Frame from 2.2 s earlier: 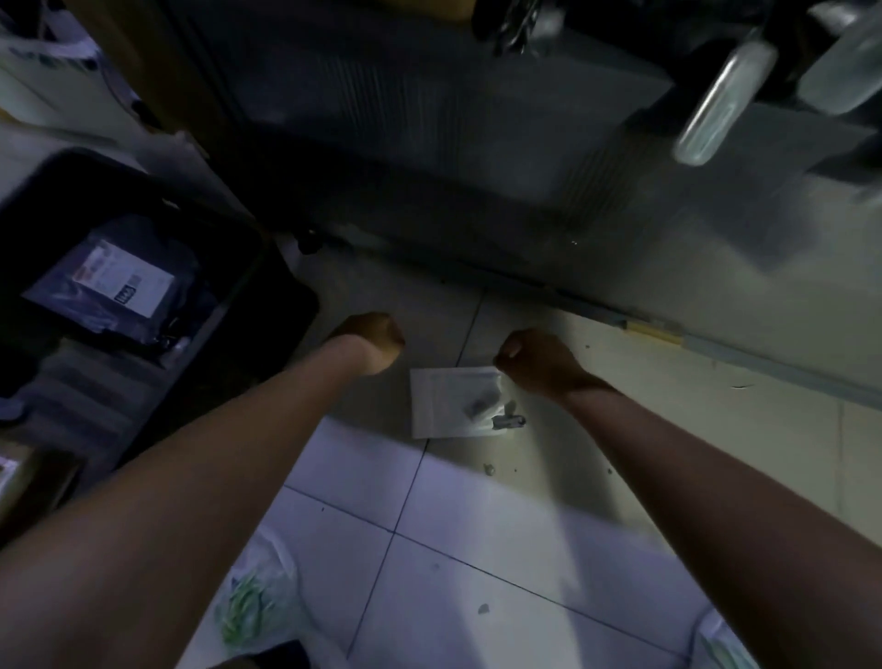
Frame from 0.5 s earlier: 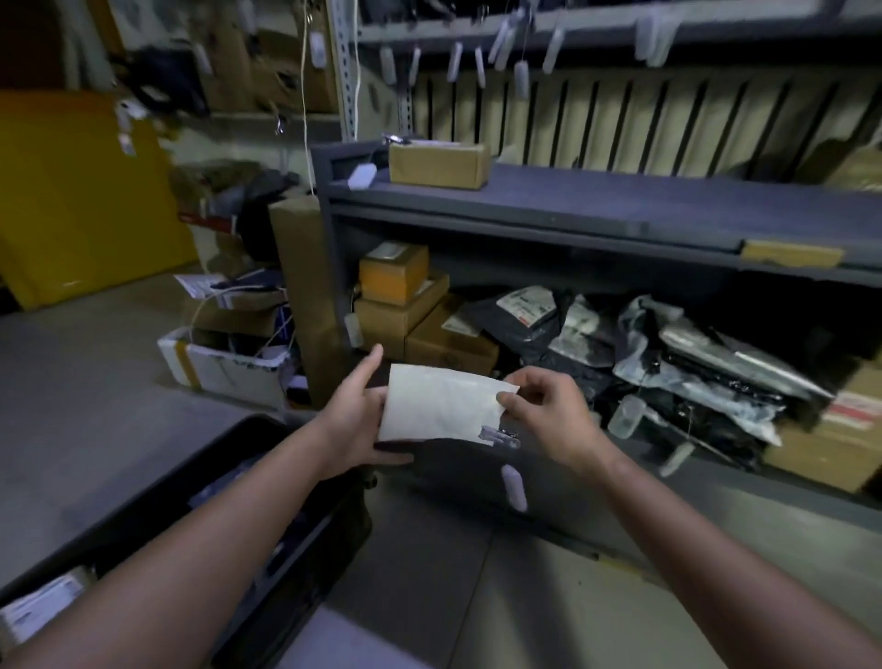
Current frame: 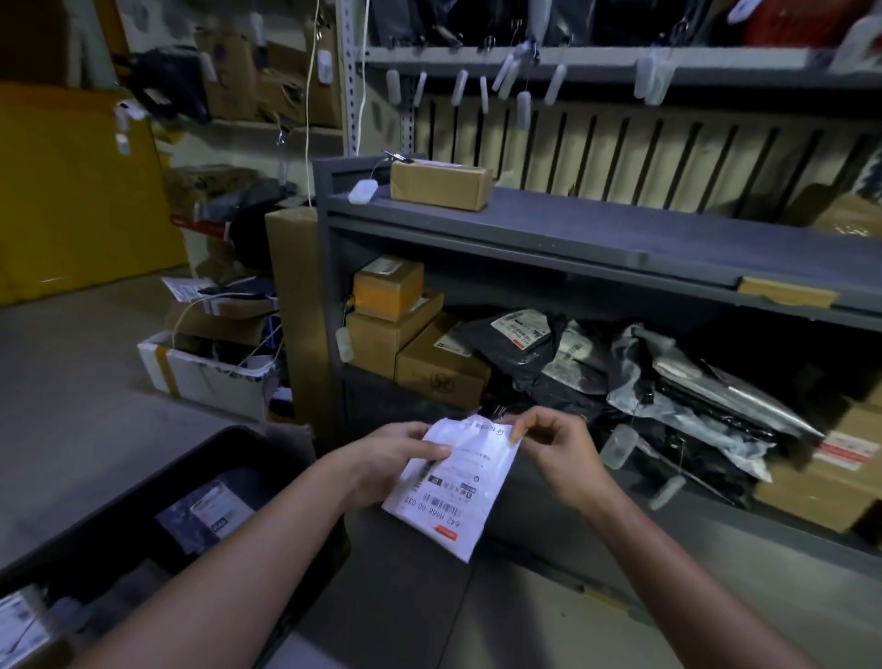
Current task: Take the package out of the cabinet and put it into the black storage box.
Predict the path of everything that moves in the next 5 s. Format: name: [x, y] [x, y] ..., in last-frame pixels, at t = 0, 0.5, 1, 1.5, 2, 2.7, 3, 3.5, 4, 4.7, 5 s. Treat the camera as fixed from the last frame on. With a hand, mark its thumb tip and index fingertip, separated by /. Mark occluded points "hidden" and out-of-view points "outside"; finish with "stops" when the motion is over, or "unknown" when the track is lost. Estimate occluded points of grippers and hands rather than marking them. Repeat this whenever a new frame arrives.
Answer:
small flat white packet with label: [455, 483] [466, 431] [470, 406] [464, 410] [428, 453] [351, 371] [267, 375] [211, 425] [216, 482] [220, 494] [213, 485]
left hand: [450, 454]/[452, 443] [451, 412]/[451, 384] [428, 422]/[448, 404] [423, 396]/[439, 430] [414, 420]/[428, 392] [332, 360]/[284, 311] [259, 401]/[257, 398] [195, 447]/[194, 442] [202, 504]/[200, 501] [196, 520]/[197, 519] [202, 513]/[196, 513]
right hand: [511, 443]/[510, 446] [522, 412]/[517, 406] [502, 398]/[489, 410] [512, 411]/[497, 401] [507, 413]/[478, 387] [381, 399]/[376, 379] [292, 401]/[291, 389] [249, 439]/[249, 435] [245, 485]/[243, 469] [245, 492]/[246, 478] [247, 478]/[255, 470]

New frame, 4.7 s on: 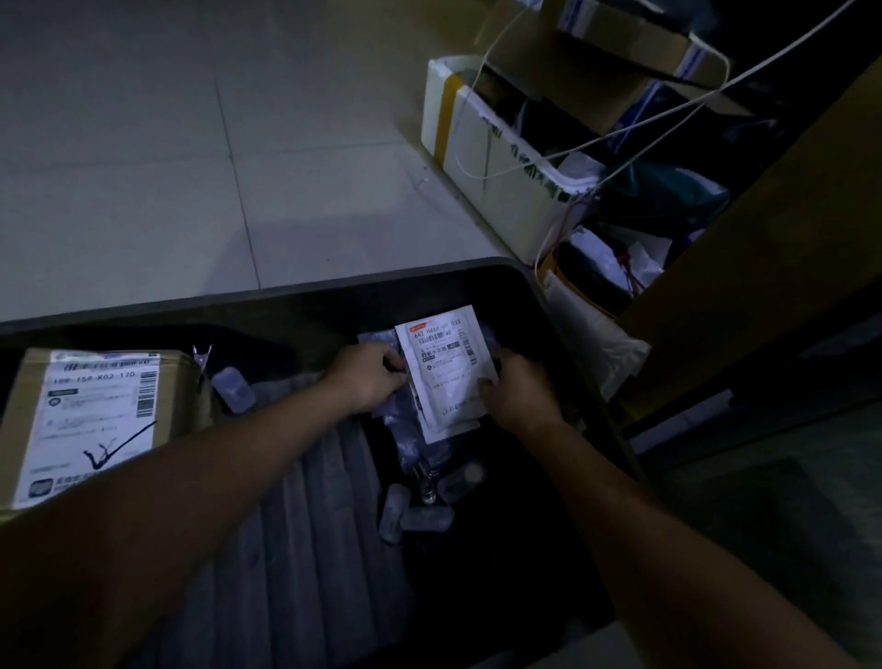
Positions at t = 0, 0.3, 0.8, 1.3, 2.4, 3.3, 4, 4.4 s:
small flat white packet with label: [448, 370] [454, 374] [477, 436] stops
left hand: [400, 376]/[402, 375] [417, 400]/[407, 381] outside unknown
right hand: [478, 383]/[485, 356] [514, 397]/[524, 378] unknown

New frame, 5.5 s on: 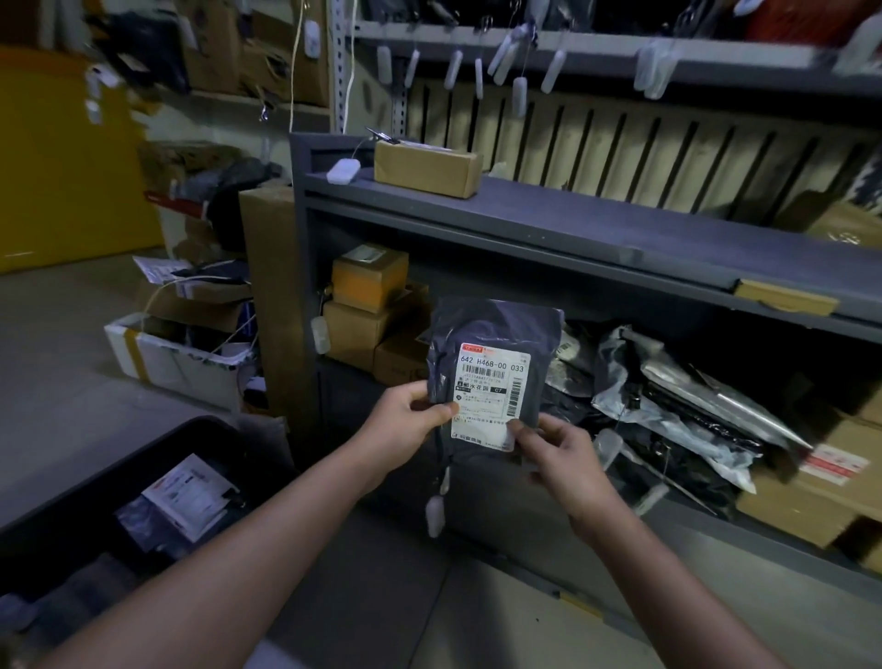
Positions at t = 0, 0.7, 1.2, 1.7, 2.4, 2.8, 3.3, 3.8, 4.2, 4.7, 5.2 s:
dark gray plastic mailer with label: [489, 382] [486, 416] [459, 434] [439, 401] [451, 379] [402, 363] [261, 337] [161, 435] [156, 468] [176, 479] [177, 486]
left hand: [454, 406]/[464, 393] [422, 392]/[458, 408] [435, 420]/[453, 371] [457, 454]/[492, 465] [442, 399]/[440, 395] [394, 361]/[397, 340] [261, 400]/[260, 382] [130, 450]/[131, 442] [119, 486]/[116, 481] [143, 491]/[142, 489] [147, 495]/[141, 489]
right hand: [513, 419]/[501, 416] [538, 434]/[510, 426] [528, 411]/[509, 445] [488, 438]/[488, 452] [483, 444]/[483, 427] [490, 404]/[496, 395] [311, 320]/[313, 309] [230, 419]/[239, 407] [224, 459]/[220, 447] [208, 472]/[223, 476] [214, 472]/[234, 469]

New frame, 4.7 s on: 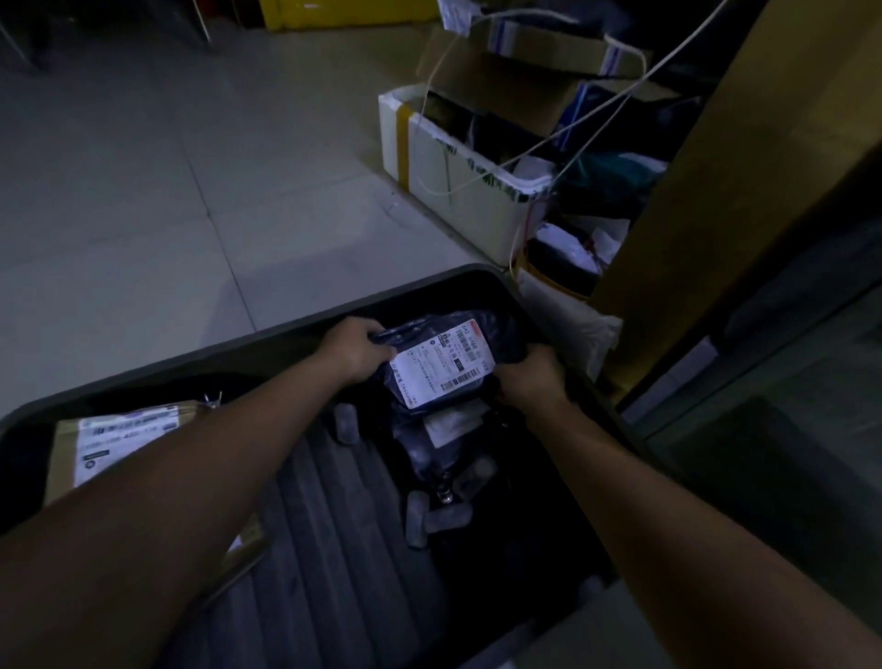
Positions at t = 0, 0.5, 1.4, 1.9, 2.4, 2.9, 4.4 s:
dark gray plastic mailer with label: [441, 363] [438, 373] [516, 525] stops

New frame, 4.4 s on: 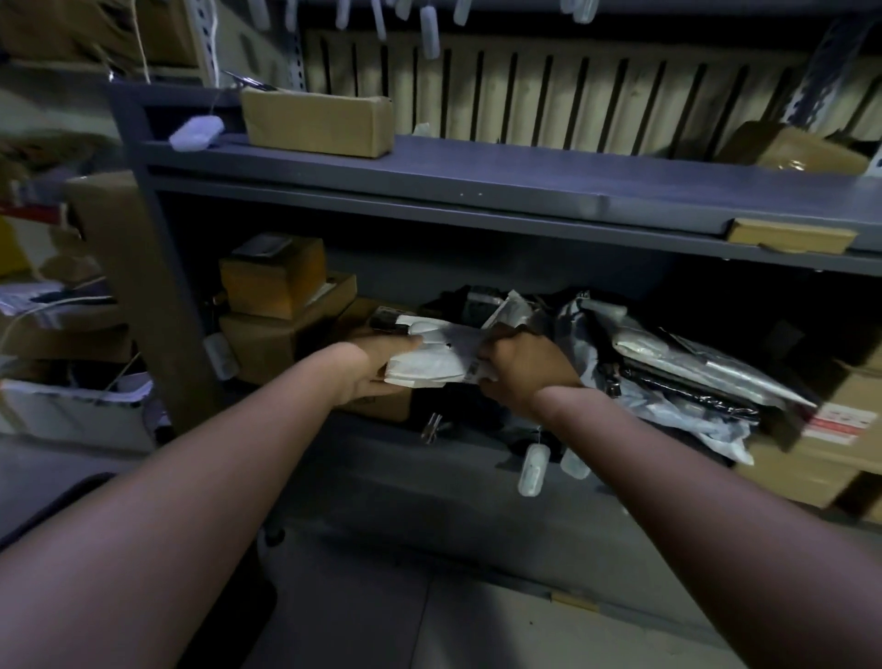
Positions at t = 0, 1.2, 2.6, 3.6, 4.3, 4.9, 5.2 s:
white padded envelope with binder clip: [436, 353] [427, 416] [404, 503] [405, 446] [426, 450] [425, 416] [443, 429]
left hand: [423, 345]/[414, 349] [323, 408]/[359, 417] [393, 477]/[408, 477] [356, 434]/[368, 385] [360, 469]/[372, 402] [362, 441]/[353, 400] [380, 458]/[405, 423]
right hand: [482, 379]/[488, 354] [480, 503]/[465, 463] [486, 490]/[468, 464] [473, 455]/[477, 468] [494, 487]/[493, 479] [503, 439]/[525, 425] [503, 392]/[467, 430]

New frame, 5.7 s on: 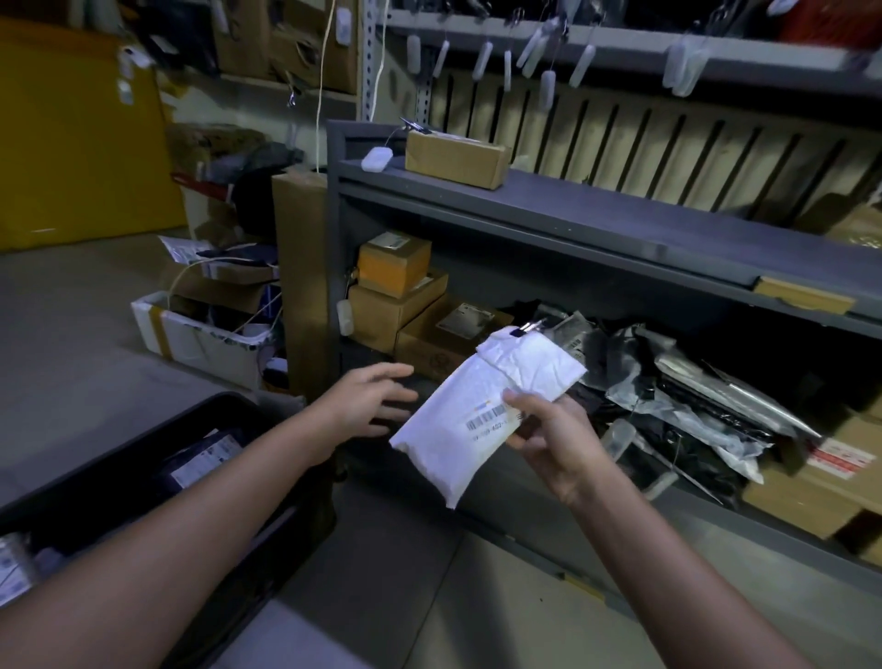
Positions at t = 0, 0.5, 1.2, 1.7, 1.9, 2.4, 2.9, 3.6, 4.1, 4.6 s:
white padded envelope with binder clip: [485, 407] [391, 389] [255, 430] [249, 465] [253, 469] [257, 485] [250, 492] [250, 492] hidden hidden
left hand: [408, 386]/[415, 366] [365, 357]/[361, 340] [190, 402]/[192, 395] [191, 446]/[189, 443] [200, 453]/[198, 448] [200, 459]/[194, 464] [196, 441]/[187, 442] [429, 351]/[421, 343] [586, 351]/[573, 343] [713, 364]/[697, 358]
right hand: [501, 401]/[503, 382] [392, 375]/[402, 358] [233, 410]/[237, 404] [233, 441]/[237, 435] [240, 447]/[245, 437] [249, 453]/[253, 452] [265, 417]/[272, 422] [494, 349]/[505, 356] [694, 362]/[707, 380] [811, 404]/[814, 416]

